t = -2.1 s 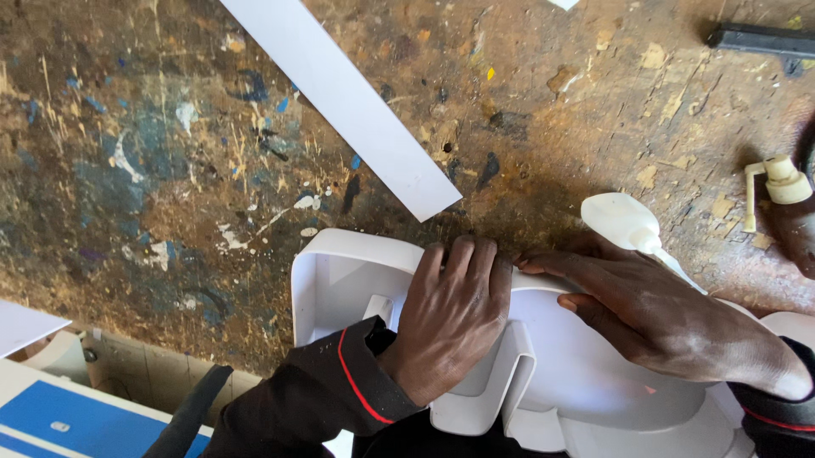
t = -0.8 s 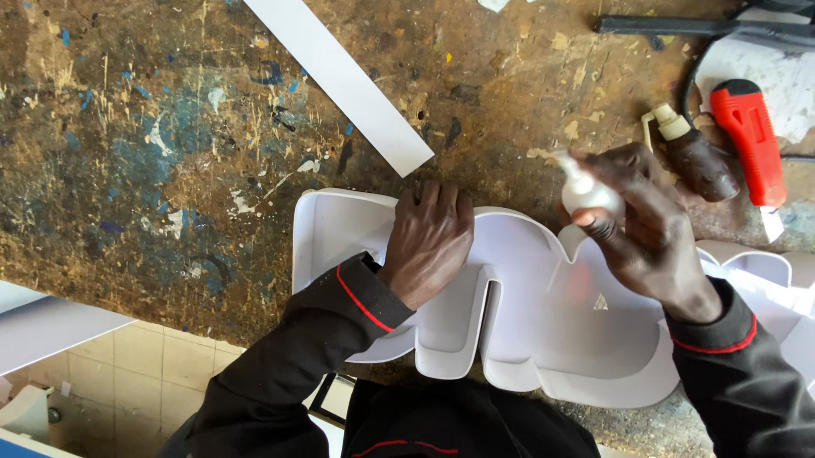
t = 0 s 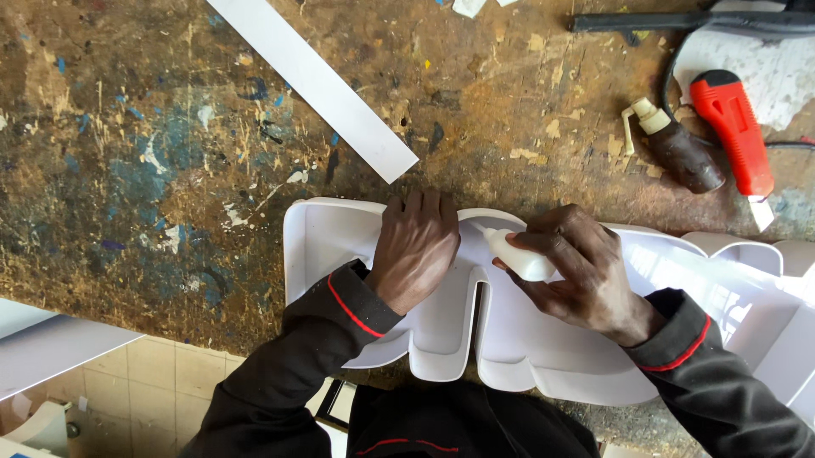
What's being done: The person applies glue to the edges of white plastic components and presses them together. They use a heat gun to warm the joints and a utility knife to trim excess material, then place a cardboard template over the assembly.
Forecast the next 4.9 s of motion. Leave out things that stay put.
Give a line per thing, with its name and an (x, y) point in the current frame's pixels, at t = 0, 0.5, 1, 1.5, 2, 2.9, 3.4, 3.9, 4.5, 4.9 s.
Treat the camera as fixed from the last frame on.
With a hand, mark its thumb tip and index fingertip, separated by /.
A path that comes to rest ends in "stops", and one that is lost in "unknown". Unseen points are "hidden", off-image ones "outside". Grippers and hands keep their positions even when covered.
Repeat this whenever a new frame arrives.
small white glue bottle: (521, 256) (510, 261) (510, 261) (522, 266) (609, 186) (541, 123) stops
left hand: (434, 218)/(437, 218) (445, 226)/(437, 220) (447, 222)/(438, 221) (448, 224)/(438, 221) (435, 219)/(438, 224) (436, 219)/(440, 223) (442, 215)/(449, 211) (429, 247)/(418, 258) (434, 250)/(416, 261) (426, 254)/(414, 259)
right hand: (512, 265)/(513, 239) (503, 261)/(500, 252) (502, 261)/(504, 256) (511, 260)/(514, 256) (599, 206)/(632, 180) (570, 176)/(563, 178) (476, 208)/(478, 204) (473, 214)/(474, 204) (458, 200)/(476, 220) (449, 194)/(464, 219)

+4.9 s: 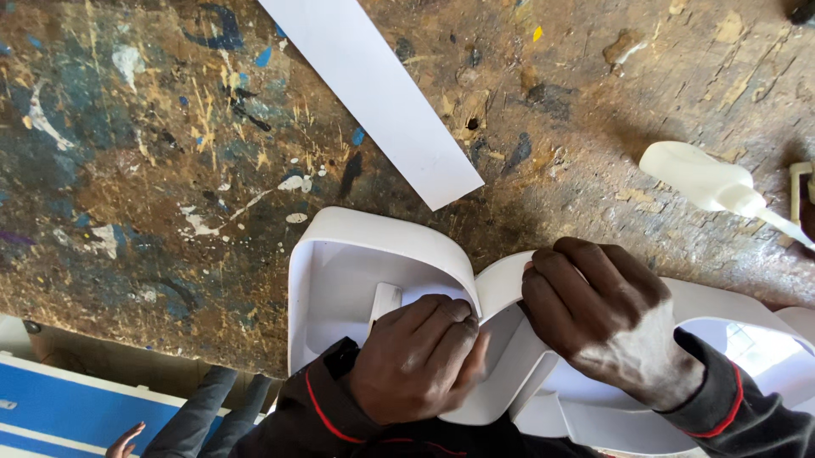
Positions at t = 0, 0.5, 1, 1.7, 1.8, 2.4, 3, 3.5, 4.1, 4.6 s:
small white glue bottle: (699, 177) (699, 177) (699, 177) (699, 177) (699, 177) (699, 177) (699, 177) (699, 177) (699, 177) (705, 324)
left hand: (486, 331)/(467, 332) (463, 334)/(476, 325) (463, 332)/(475, 325) (481, 305)/(501, 317) (492, 309)/(504, 323) (494, 317)/(489, 327) (510, 309)/(483, 307) (502, 312)/(487, 316) (495, 312)/(498, 320) (485, 317)/(497, 321)
right hand: (536, 262)/(547, 294) (535, 266)/(550, 301) (534, 268)/(545, 295) (531, 274)/(548, 302) (534, 271)/(548, 299) (540, 265)/(534, 279) (539, 282)/(504, 271) (540, 310)/(523, 269) (652, 224)/(713, 150) (674, 358)/(704, 307)

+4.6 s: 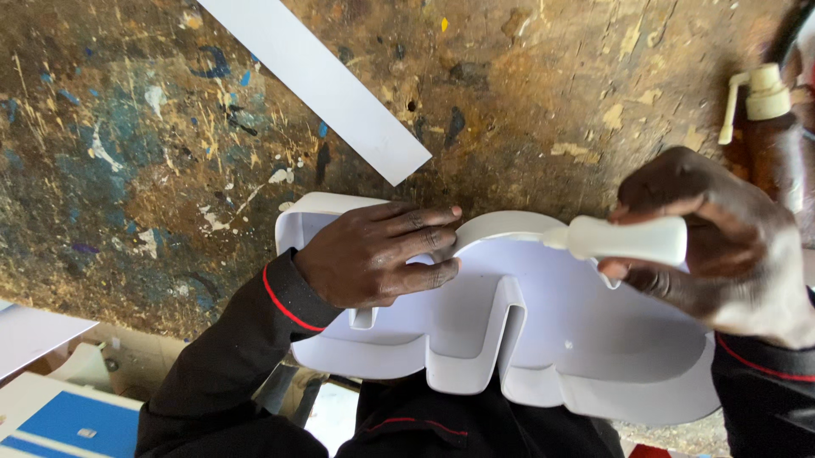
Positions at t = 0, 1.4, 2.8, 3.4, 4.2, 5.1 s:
small white glue bottle: (624, 239) (543, 283) (570, 288) (523, 137) stops
left hand: (434, 261)/(449, 267) (444, 259)/(458, 261) (443, 260)/(450, 265) (436, 261)/(450, 265) (413, 259)/(398, 274) (456, 268)/(421, 273)
right hand: (607, 278)/(619, 223) (556, 302)/(534, 271) (557, 293)/(554, 264) (520, 147)/(517, 118) (471, 249)/(476, 252) (458, 243)/(474, 248)

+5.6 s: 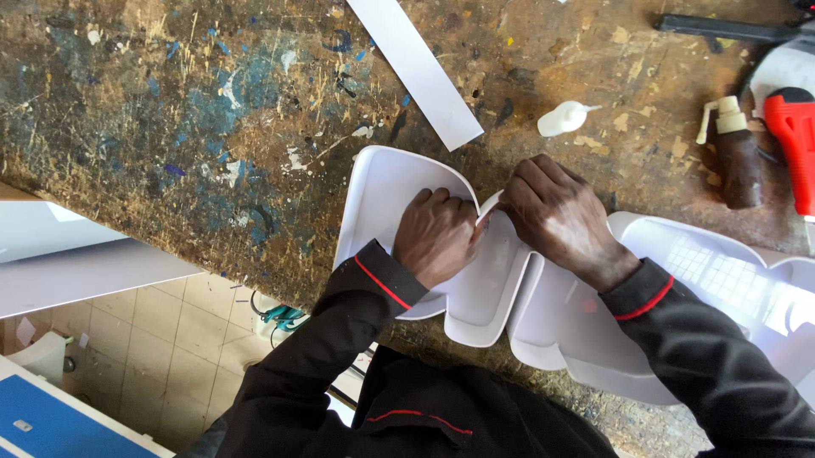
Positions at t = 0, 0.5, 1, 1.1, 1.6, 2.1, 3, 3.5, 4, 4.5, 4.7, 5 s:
left hand: (479, 225)/(464, 222) (486, 218)/(487, 211) (479, 217)/(475, 229) (478, 217)/(475, 227) (477, 217)/(473, 226) (476, 219)/(475, 227) (477, 221)/(492, 208) (478, 200)/(481, 182) (469, 201)/(476, 183) (467, 216)/(482, 190) (477, 210)/(477, 197) (479, 199)/(474, 194)
right hand: (502, 187)/(517, 199) (503, 190)/(516, 201) (503, 193)/(513, 199) (502, 195)/(512, 200) (535, 190)/(544, 182) (549, 180)/(563, 180) (510, 195)/(524, 185) (513, 192)/(528, 188) (512, 193)/(511, 194) (503, 195)/(509, 195) (503, 193)/(509, 194) (500, 189)/(508, 193)

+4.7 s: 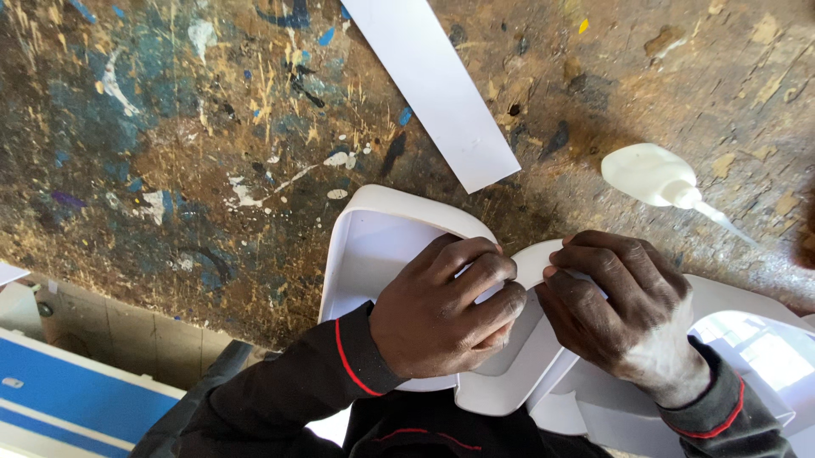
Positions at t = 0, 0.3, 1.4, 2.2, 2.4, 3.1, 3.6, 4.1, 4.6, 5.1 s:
black corded heating tongs: outside outside outside outside outside outside outside outside outside (649, 355)
left hand: (509, 307)/(512, 291) (515, 294)/(509, 292) (494, 291)/(491, 284) (493, 283)/(489, 281) (497, 285)/(490, 290) (804, 439)/(801, 445) outside outside outside (489, 333)/(486, 331)
right hand: (546, 275)/(554, 279) (542, 272)/(555, 282) (566, 277)/(558, 293) (598, 311)/(566, 310) (604, 321)/(577, 321) outside outside outside unknown

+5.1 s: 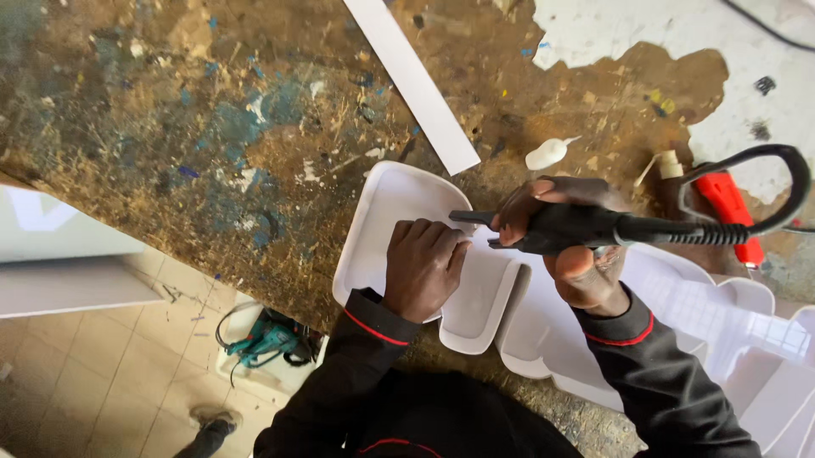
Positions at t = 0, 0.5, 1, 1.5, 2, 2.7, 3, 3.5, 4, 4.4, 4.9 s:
black corded heating tongs: (560, 228) (546, 246) (547, 249) (541, 245) (537, 244) (528, 246) (533, 241) (532, 239) (531, 237) stops
left hand: (466, 243)/(463, 241) (463, 229)/(446, 244) (465, 232)/(443, 242) (463, 236)/(443, 241) (462, 236)/(439, 241) (467, 227)/(437, 239) (461, 237)/(444, 238) (465, 238)/(445, 241) (465, 238)/(444, 239) (462, 238)/(440, 233) (459, 233)/(440, 234)
right hand: (579, 263)/(543, 194) (520, 235)/(486, 181) (518, 248)/(491, 191) (512, 241)/(487, 195) (507, 242)/(487, 198) (492, 248)/(479, 207) (496, 246)/(485, 208) stops

